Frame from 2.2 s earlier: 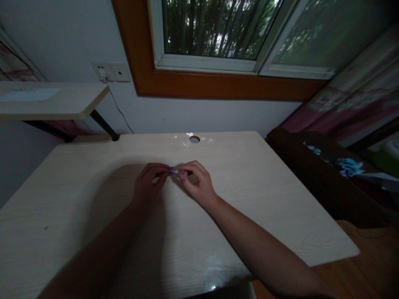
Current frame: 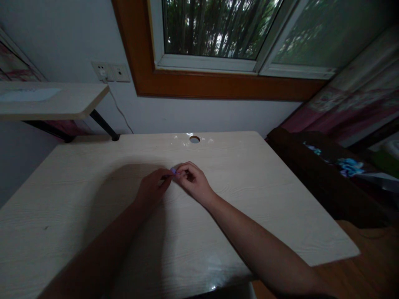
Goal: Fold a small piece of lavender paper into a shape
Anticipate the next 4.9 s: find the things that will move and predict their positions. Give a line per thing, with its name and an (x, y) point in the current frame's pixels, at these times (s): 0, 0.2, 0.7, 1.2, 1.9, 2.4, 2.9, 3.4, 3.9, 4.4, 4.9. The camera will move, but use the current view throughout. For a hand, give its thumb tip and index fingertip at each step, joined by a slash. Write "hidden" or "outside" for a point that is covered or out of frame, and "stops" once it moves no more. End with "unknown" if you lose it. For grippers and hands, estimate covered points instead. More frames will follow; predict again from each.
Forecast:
small folded lavender paper: (173, 172) (173, 172) (173, 175) (173, 176) (174, 178) (173, 176) (175, 180) (175, 177) (177, 177) (175, 177) (175, 173)
left hand: (171, 177)/(172, 176) (172, 177)/(172, 176) (170, 175)/(168, 168) (169, 174)/(169, 167) (172, 176)/(172, 169) (171, 174)/(171, 168) (175, 179)/(171, 176) (174, 177)/(172, 177) (176, 179)/(175, 183) (175, 178)/(174, 182) (172, 174)/(175, 176)
right hand: (177, 176)/(176, 175) (177, 175)/(176, 176) (177, 175)/(177, 169) (175, 176)/(177, 171) (178, 173)/(180, 167) (178, 174)/(180, 165) (179, 173)/(179, 165) (176, 175)/(177, 175) (178, 173)/(178, 175) (179, 171)/(177, 176) (174, 178)/(174, 180)

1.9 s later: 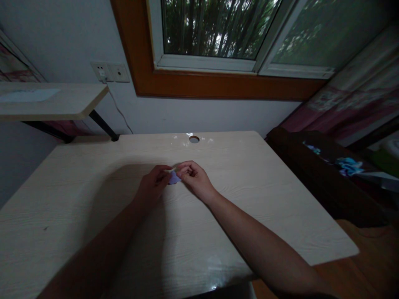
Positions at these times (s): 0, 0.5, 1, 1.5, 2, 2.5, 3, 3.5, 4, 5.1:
left hand: (172, 176)/(171, 169) (171, 174)/(170, 168) (175, 179)/(170, 176) (174, 177)/(171, 177) (175, 179)/(175, 183) (174, 178)/(173, 182) (172, 174)/(174, 176) stops
right hand: (178, 173)/(179, 168) (177, 174)/(179, 165) (178, 173)/(179, 165) (176, 175)/(177, 175) (177, 173)/(177, 175) (178, 171)/(176, 176) (173, 178)/(174, 180) (172, 180)/(173, 185) (171, 181)/(173, 186) (173, 178)/(174, 185)

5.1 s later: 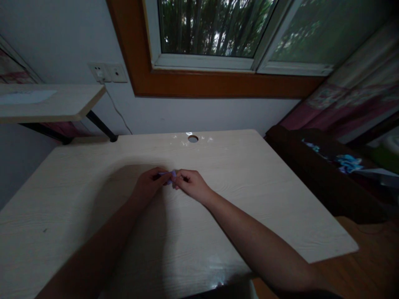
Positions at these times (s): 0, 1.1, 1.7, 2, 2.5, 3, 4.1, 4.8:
right hand: (172, 178)/(174, 185) (180, 168)/(179, 171) (177, 171)/(176, 173) (175, 173)/(175, 175) (174, 177)/(176, 179) (172, 179)/(173, 176) (174, 176)/(174, 177) (172, 179)/(172, 175)

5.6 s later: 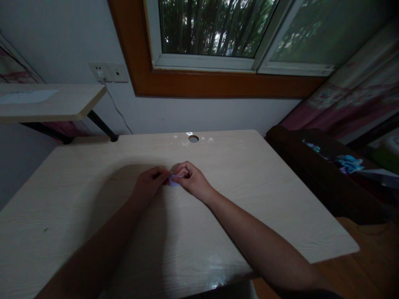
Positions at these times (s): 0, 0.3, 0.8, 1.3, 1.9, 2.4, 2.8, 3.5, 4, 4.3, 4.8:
small folded lavender paper: (174, 179) (174, 174) (175, 178) (171, 171) (174, 173) (176, 171) (176, 171) (176, 175) (177, 175) stops
right hand: (172, 179)/(177, 172) (175, 173)/(182, 169) (173, 178)/(179, 171) (178, 170)/(185, 166) (176, 171)/(176, 176) (180, 168)/(180, 174) (180, 168)/(180, 174) (175, 172)/(176, 177) (177, 172)/(179, 177) (179, 171)/(180, 176) (182, 168)/(184, 173)

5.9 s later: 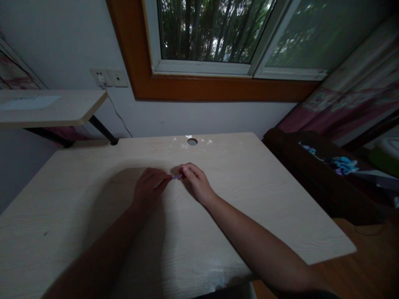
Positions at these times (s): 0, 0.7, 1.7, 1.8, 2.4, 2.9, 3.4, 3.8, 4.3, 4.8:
small folded lavender paper: (176, 177) (175, 177) (174, 174) (174, 174) (174, 171) (174, 167) (177, 165) (176, 172) stops
left hand: (169, 179)/(170, 178) (170, 177)/(170, 177) (170, 175)/(166, 169) (169, 174)/(166, 168) (160, 169)/(163, 163) (171, 172)/(173, 171) (176, 162)/(175, 165) (176, 168)/(175, 172) (172, 167)/(174, 171) (171, 164)/(177, 169)
right hand: (182, 170)/(178, 172) (177, 175)/(176, 174) (181, 173)/(178, 166) (181, 173)/(178, 165) (181, 170)/(180, 164) (182, 168)/(181, 163) (182, 169)/(182, 165) (180, 169)/(178, 169) stops

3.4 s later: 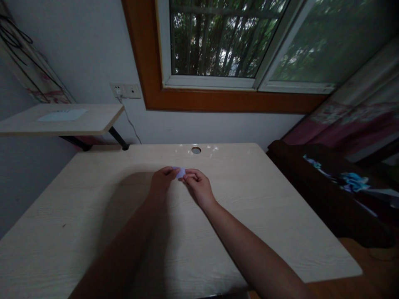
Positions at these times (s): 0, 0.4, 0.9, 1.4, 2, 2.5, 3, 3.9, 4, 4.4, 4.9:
left hand: (179, 170)/(179, 173) (179, 175)/(178, 179) (176, 174)/(177, 178) (175, 172)/(180, 176) (178, 175)/(178, 176) (174, 172)/(172, 171) (178, 175)/(169, 164) (177, 173)/(169, 163) (176, 172)/(168, 163) (173, 171)/(166, 163) (169, 168)/(168, 163)
right hand: (185, 176)/(185, 173) (183, 177)/(181, 177) (183, 179)/(181, 180) (184, 179)/(182, 179) (182, 178)/(182, 178) (184, 176)/(184, 174) (182, 180)/(185, 174) (181, 180)/(188, 179) stops

